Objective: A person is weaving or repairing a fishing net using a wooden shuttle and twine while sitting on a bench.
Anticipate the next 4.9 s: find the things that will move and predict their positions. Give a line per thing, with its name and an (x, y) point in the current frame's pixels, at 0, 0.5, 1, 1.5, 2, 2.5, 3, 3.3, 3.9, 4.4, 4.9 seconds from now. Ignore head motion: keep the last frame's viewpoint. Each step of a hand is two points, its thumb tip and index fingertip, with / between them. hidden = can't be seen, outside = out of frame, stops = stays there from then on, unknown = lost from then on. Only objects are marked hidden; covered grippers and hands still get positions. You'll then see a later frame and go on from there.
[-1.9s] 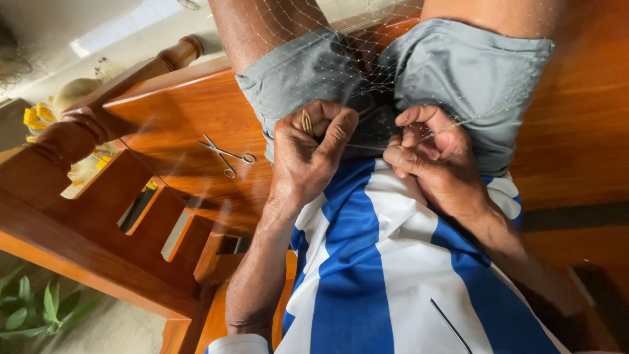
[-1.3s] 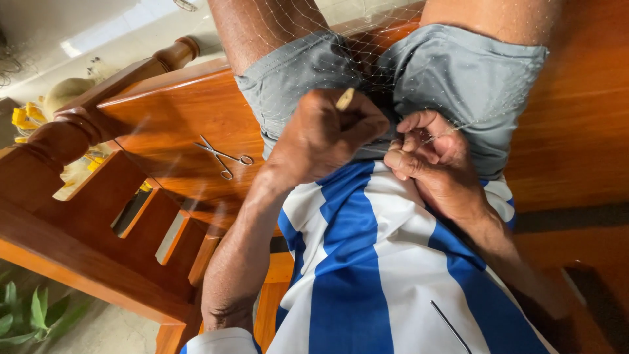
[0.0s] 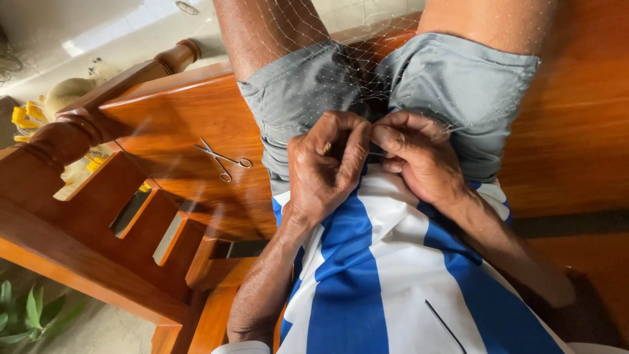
wooden netting shuttle: (326, 148) (326, 135) (330, 136) (311, 136) (284, 136) (243, 137) (230, 156) (224, 159) (230, 158) (292, 132) (337, 114)
fine mesh fishing net: (354, 77) (356, 77) (364, 69) (373, 67) (366, 76) (382, 80) (374, 80) (373, 79) (378, 80) (375, 80) (370, 76)
left hand: (367, 125)/(370, 133) (366, 119)/(371, 130) (374, 121)/(380, 130) (358, 135)/(363, 138) (343, 244)/(339, 227) (291, 130)/(327, 145) (279, 134)/(313, 151) (274, 140)/(311, 157) (269, 140)/(298, 154) (364, 162)/(359, 127) (385, 138)/(391, 133)
right hand: (375, 134)/(374, 126) (383, 131)/(377, 127) (387, 127)/(382, 122) (406, 114)/(372, 119) (421, 127)/(368, 98) (397, 134)/(372, 98) (382, 131)/(375, 123) (383, 133)/(383, 130) (419, 146)/(404, 111) (437, 147)/(436, 145) (430, 145)/(420, 138)

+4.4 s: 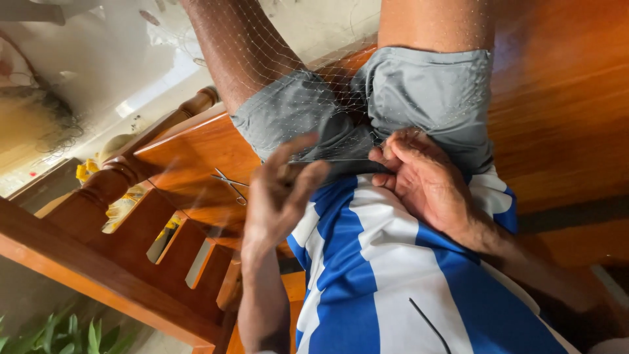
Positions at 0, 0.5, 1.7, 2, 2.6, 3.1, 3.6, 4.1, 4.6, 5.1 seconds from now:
wooden netting shuttle: (254, 150) (297, 130) (299, 131) (311, 133) (296, 140) (285, 142) (294, 140) (327, 130) (319, 117) (311, 158)
fine mesh fishing net: (329, 96) (322, 94) (333, 67) (350, 63) (332, 67) (331, 71) (335, 73) (338, 72) (335, 75) (329, 89)
left hand: (321, 167)/(319, 138) (342, 145)/(347, 139) (347, 128)/(350, 129) (365, 129)/(365, 131) (346, 136)/(347, 141) (337, 131)/(339, 137) (343, 128)/(342, 134) (364, 140)/(372, 131) (364, 127)/(368, 124) (345, 142)/(350, 143)
right hand: (397, 146)/(396, 144) (394, 146)/(385, 141) (381, 126)/(373, 128) (392, 143)/(383, 144) (389, 136)/(377, 136) (394, 137)/(383, 134) (392, 142)/(384, 140) (389, 143)/(383, 141) (388, 143)/(382, 139) (392, 150)/(382, 141)

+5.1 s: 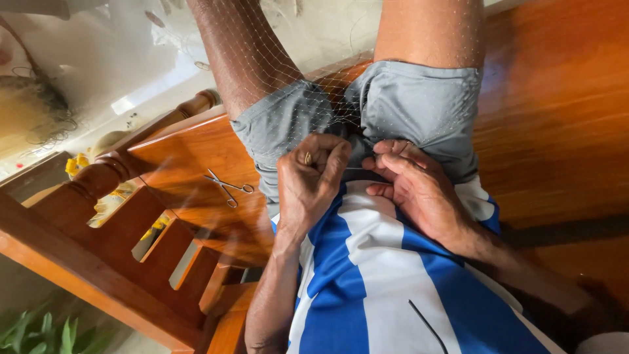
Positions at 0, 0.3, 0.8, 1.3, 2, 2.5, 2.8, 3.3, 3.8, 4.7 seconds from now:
wooden netting shuttle: (308, 158) (292, 172) (323, 216) (398, 202) (541, 176) (314, 189) (230, 193) (308, 195) (404, 197) (450, 211)
small metal scissors: (225, 186) (225, 186) (225, 186) (225, 186) (221, 190) (218, 193) (216, 196) hidden hidden (309, 220)
fine mesh fishing net: (329, 93) (329, 99) (323, 107) (326, 102) stops
left hand: (342, 146)/(346, 146) (333, 158)/(335, 161) (351, 198)/(347, 196) (331, 268)/(340, 227) (228, 186)/(213, 189) (224, 195)/(209, 194) (219, 191)/(217, 184) (329, 240)/(327, 241) (337, 246)/(351, 246) (293, 249)/(318, 215)
right hand: (385, 156)/(377, 148) (385, 161)/(378, 149) (388, 152)/(378, 139) (366, 246)/(380, 177) (498, 158)/(473, 147) (265, 206)/(244, 195) (240, 168)/(232, 162) (336, 230)/(325, 198) (386, 189)/(368, 181) (430, 230)/(416, 244)

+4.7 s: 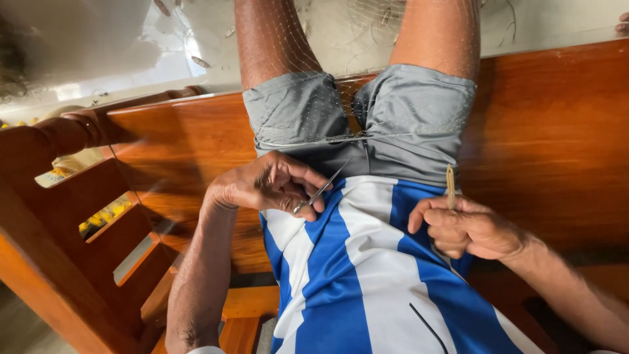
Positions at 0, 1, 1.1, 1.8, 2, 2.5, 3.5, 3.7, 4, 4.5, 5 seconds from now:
wooden netting shuttle: (451, 199) (436, 206) (435, 206) (446, 191) (437, 163) (379, 156) (382, 192) stops
small metal scissors: (323, 188) (331, 179) (331, 179) (275, 164) (195, 142) (213, 159) stops
fine mesh fishing net: (344, 90) (344, 90) (344, 90) (344, 90) (344, 90) (345, 88) (351, 92) stops
left hand: (301, 216)/(331, 186) (312, 200)/(337, 182) (313, 200)/(337, 182) (265, 192)/(279, 166) (205, 154)/(200, 146) (225, 173)/(219, 180) (352, 127)/(360, 131) (357, 118)/(352, 129) (365, 146)/(362, 126) (354, 129)/(350, 116) (349, 125)/(342, 109)
right hand: (431, 216)/(415, 232) (420, 224)/(404, 241) (421, 226)/(403, 241) (428, 206)/(409, 218) (420, 185)/(401, 178) (399, 129)/(380, 124) (389, 154)/(381, 159) (382, 152)/(378, 157) (383, 150)/(380, 159) (382, 152)/(378, 162) (379, 155)/(375, 161)

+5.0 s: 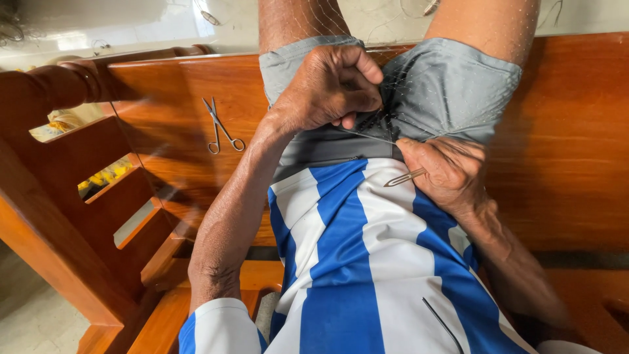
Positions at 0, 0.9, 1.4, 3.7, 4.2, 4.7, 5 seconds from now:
wooden netting shuttle: (407, 177) (410, 173) (413, 175) (420, 155) (393, 145) (359, 132) (383, 167)
fine mesh fishing net: (383, 64) (377, 64) (368, 70) (367, 66) (374, 57) stops
left hand: (380, 101)/(374, 82) (370, 102)/(369, 89) (388, 122)/(386, 101) unknown
right hand: (408, 137)/(403, 144) (424, 133)/(406, 146) (426, 131)/(417, 145) (414, 131)/(407, 138) (435, 184)/(418, 175) (453, 156)/(435, 169) (462, 167)/(461, 164)

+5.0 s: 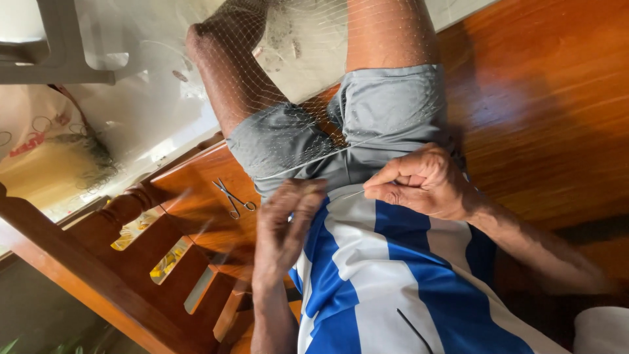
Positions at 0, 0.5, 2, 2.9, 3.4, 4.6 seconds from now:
wooden netting shuttle: (292, 216) (291, 217) (310, 104) (321, 114) (340, 127) (327, 187)
fine mesh fishing net: (310, 106) (310, 106) (316, 89) (312, 86) (308, 81) (299, 87)
left hand: (312, 199)/(323, 194) (325, 210)/(326, 211) (294, 108)/(306, 101) (313, 113)/(319, 116) (332, 124)/(341, 122) (329, 176)/(338, 176)
right hand: (368, 191)/(368, 188) (389, 167)/(394, 163) (365, 148)/(374, 157) (364, 154)/(371, 161) (366, 162)/(373, 170) (375, 154)/(378, 158)

